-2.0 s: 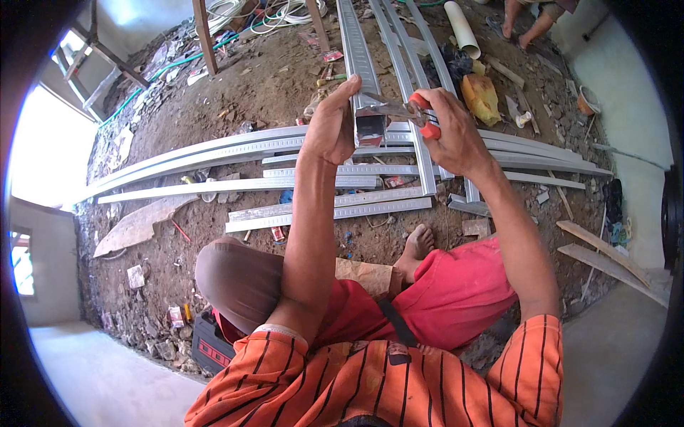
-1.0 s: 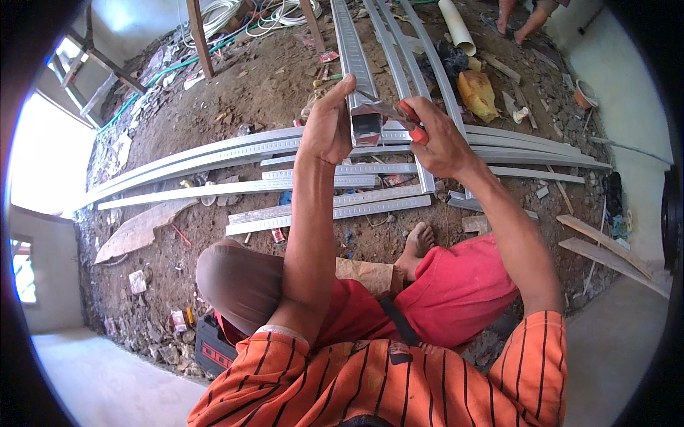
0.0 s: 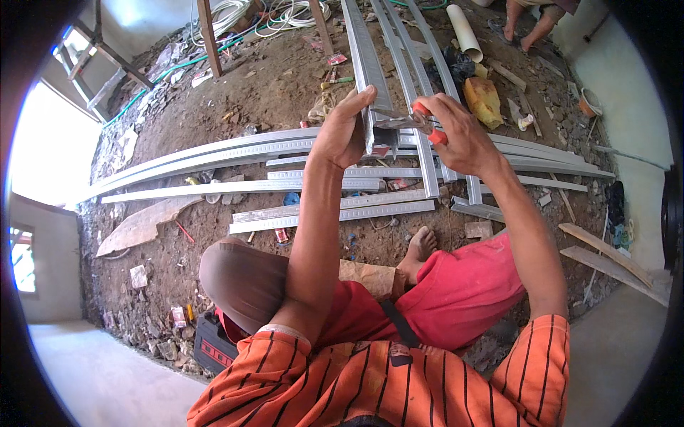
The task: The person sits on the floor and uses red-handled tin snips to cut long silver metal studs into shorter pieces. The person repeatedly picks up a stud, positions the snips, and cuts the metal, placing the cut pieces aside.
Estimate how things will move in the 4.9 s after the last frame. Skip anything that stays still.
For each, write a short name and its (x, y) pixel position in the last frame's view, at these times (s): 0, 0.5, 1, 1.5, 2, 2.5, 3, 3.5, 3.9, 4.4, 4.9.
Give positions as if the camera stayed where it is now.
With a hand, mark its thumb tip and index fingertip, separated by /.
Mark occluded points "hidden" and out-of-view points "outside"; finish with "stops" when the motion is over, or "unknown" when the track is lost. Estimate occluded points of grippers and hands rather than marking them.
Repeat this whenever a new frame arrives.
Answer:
red-handled tin snips: (420, 122) (437, 115) (430, 123) (440, 134) (433, 120) (427, 132) (430, 119) (442, 132) (474, 111) (463, 100) (441, 99)
long silver metal stud: (362, 51) (363, 53) (358, 52) (355, 53) (346, 46) (343, 49) (341, 30) (367, 42) (376, 7) (392, 3) (364, 8)
left hand: (366, 84)/(385, 94) (371, 85)/(383, 93) (376, 85)/(380, 91) (381, 89)/(387, 94) (350, 86)/(375, 87) (332, 77)/(364, 71) (334, 76)/(368, 71) (360, 91)/(392, 89) (360, 44)/(395, 37) (386, 6)/(424, 21) (359, 18)/(400, 26)
right hand: (438, 132)/(424, 104) (450, 131)/(438, 104) (452, 136)/(442, 102) (458, 137)/(450, 120) (447, 136)/(440, 99) (449, 139)/(445, 104) (456, 124)/(450, 87) (462, 137)/(457, 106) (485, 123)/(487, 92) (462, 117)/(471, 89) (445, 120)/(452, 88)

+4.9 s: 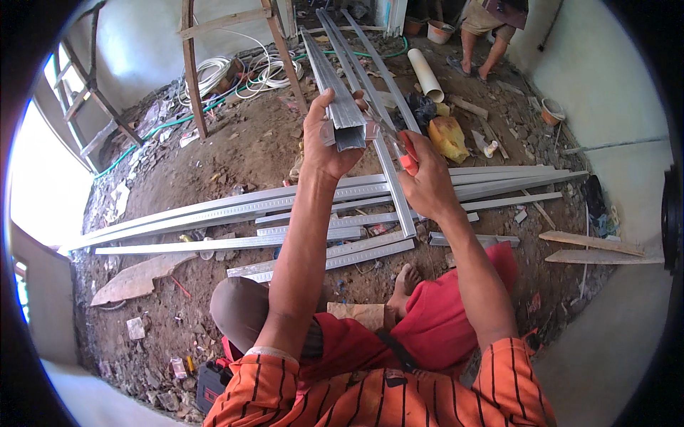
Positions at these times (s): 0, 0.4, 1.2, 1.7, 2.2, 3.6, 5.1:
red-handled tin snips: (398, 147) (398, 152) (383, 156) (375, 161) (387, 154) (388, 164) (404, 85)
long silver metal stud: (329, 80) (331, 76) (349, 77) (345, 76) (340, 77) (351, 82) (308, 40)
left hand: (325, 90)/(358, 92) (325, 89)/(361, 91) (349, 86)/(374, 84) (339, 86)/(373, 96) (338, 85)/(362, 83) (356, 100)/(385, 108) (316, 26)/(346, 38)
right hand: (403, 164)/(406, 136) (398, 169)/(397, 150) (369, 177)/(379, 146) (356, 180)/(359, 167) (379, 176)/(381, 152) (363, 185)/(365, 173) (428, 99)/(421, 58)

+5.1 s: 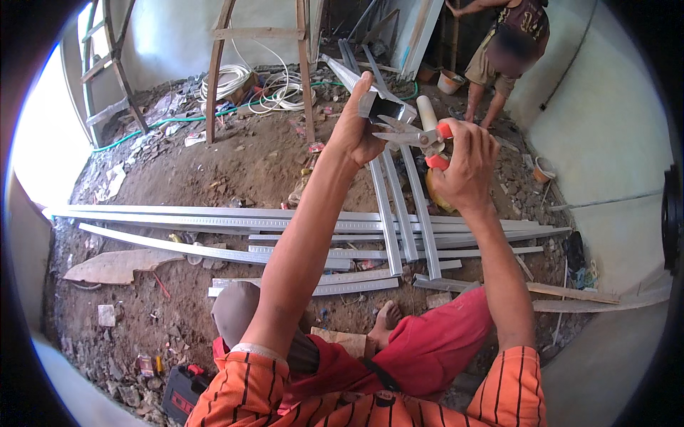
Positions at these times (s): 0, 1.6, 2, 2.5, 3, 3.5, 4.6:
red-handled tin snips: (427, 141) (425, 141) (440, 151) (466, 208) (456, 251) (481, 252) (484, 259)
long silver metal stud: (354, 81) (361, 86) (358, 86) (372, 135) (382, 136) (372, 135) (343, 137)
left hand: (365, 71)/(386, 88) (382, 82)/(404, 96) (376, 81)/(401, 96) (391, 159)/(406, 166) (401, 154)/(414, 159) (394, 160)/(408, 165) (369, 202)/(362, 187)
right hand: (443, 156)/(448, 121) (444, 156)/(446, 131) (444, 166)/(447, 140) (439, 220)/(439, 215) (459, 245)/(468, 236) (452, 247)/(464, 227) (474, 272)/(476, 257)

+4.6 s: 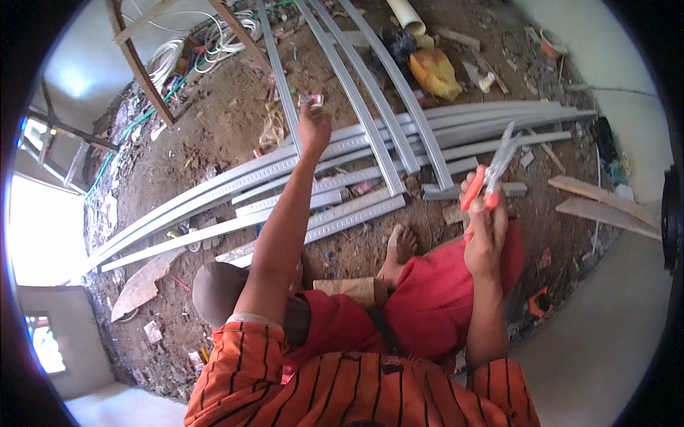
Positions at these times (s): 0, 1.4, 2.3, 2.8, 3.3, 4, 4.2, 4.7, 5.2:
red-handled tin snips: (491, 177) (480, 175) (484, 177) (484, 180) (479, 181) (454, 200) (464, 196) (452, 205) (368, 224)
long silver metal stud: (346, 80) (296, 43) (278, 66) (283, 75) (279, 73) (270, 67) (268, 78) (271, 66) (298, 98)
left hand: (331, 119)/(316, 105) (362, 142)/(370, 152) (310, 142)/(334, 144) (309, 141)/(337, 146) (302, 140)/(329, 143) (300, 115)/(323, 121) (287, 103)/(309, 109) (293, 108)/(314, 114) (302, 129)/(333, 135)
right hand: (476, 203)/(479, 173) (480, 195)/(474, 174) (483, 206)/(480, 174) (476, 204)/(478, 177) (480, 207)/(468, 180) (448, 228)/(436, 198) (467, 222)/(445, 193) (449, 235)/(438, 205) (366, 237)/(369, 234)

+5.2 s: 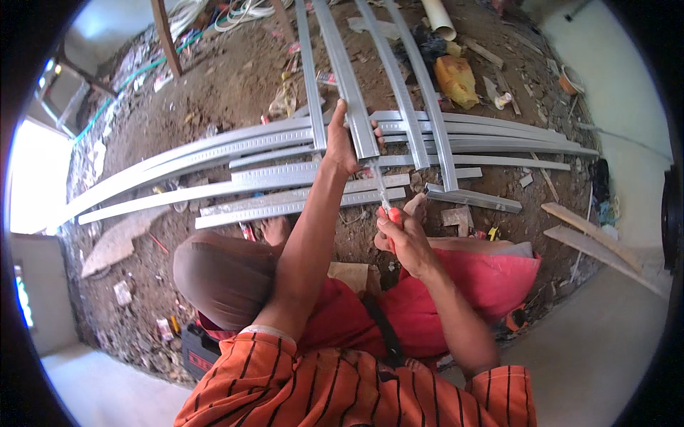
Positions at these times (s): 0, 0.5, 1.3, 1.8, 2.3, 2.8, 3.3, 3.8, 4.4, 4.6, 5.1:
red-handled tin snips: (387, 208) (388, 191) (390, 191) (394, 188) (388, 189) (389, 190) (393, 191) (393, 192) (389, 188) (386, 186) (383, 185)
long silver metal stud: (343, 69) (344, 86) (348, 91) (349, 92) (347, 95) (349, 96) (348, 94) (351, 88) (352, 83) (349, 84) (327, 42)
left hand: (340, 100)/(369, 114) (362, 112)/(377, 121) (372, 116)/(376, 124) (373, 118)/(376, 126) (370, 119)/(373, 127) (369, 120)/(373, 129) (369, 119)/(371, 128) (366, 117)/(377, 124) (366, 116)/(377, 120) (366, 117)/(379, 122) (365, 117)/(379, 126)
right hand: (383, 220)/(384, 218) (381, 225)/(385, 222) (386, 216)/(386, 223) (388, 221)/(397, 226) (380, 219)/(391, 223) (390, 223)/(389, 221) (384, 225)/(390, 226) (387, 225)/(388, 214) (379, 215)/(378, 212) (379, 213)/(376, 209) (377, 212)/(373, 205)

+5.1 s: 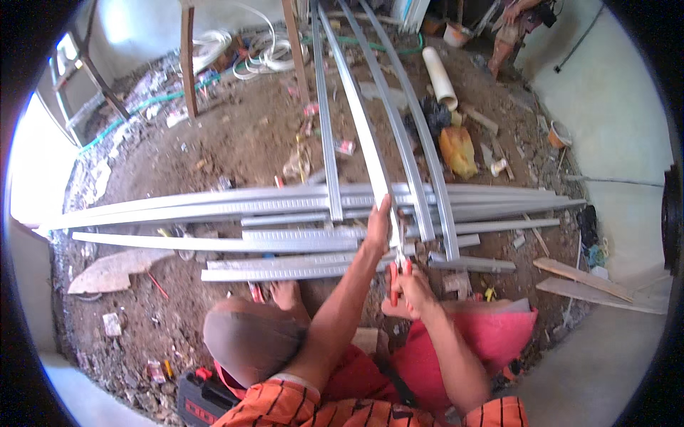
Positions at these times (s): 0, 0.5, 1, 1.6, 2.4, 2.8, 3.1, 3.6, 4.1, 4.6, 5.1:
red-handled tin snips: (401, 259) (390, 261) (395, 270) (395, 265) (390, 266) (388, 264) (388, 263) (389, 260) (389, 276) (390, 267) (385, 267)
long silver metal stud: (360, 117) (363, 114) (368, 159) (368, 166) stops
left hand: (389, 195)/(400, 204) (383, 197)/(393, 208) (370, 194)/(388, 200) (367, 192)/(386, 199) (364, 193)/(388, 197) (365, 197)/(389, 199) (365, 197)/(389, 198) (363, 196)/(388, 198) (366, 199)/(385, 202) stops
right hand: (395, 284)/(391, 277) (382, 286)/(380, 281) (390, 294)/(384, 290) (394, 297)/(388, 283) (388, 295)/(375, 279) (384, 292)/(374, 278) (384, 291)/(374, 278) (383, 288)/(373, 274) (383, 298)/(382, 297) (387, 296)/(382, 291) (381, 295)/(366, 280)

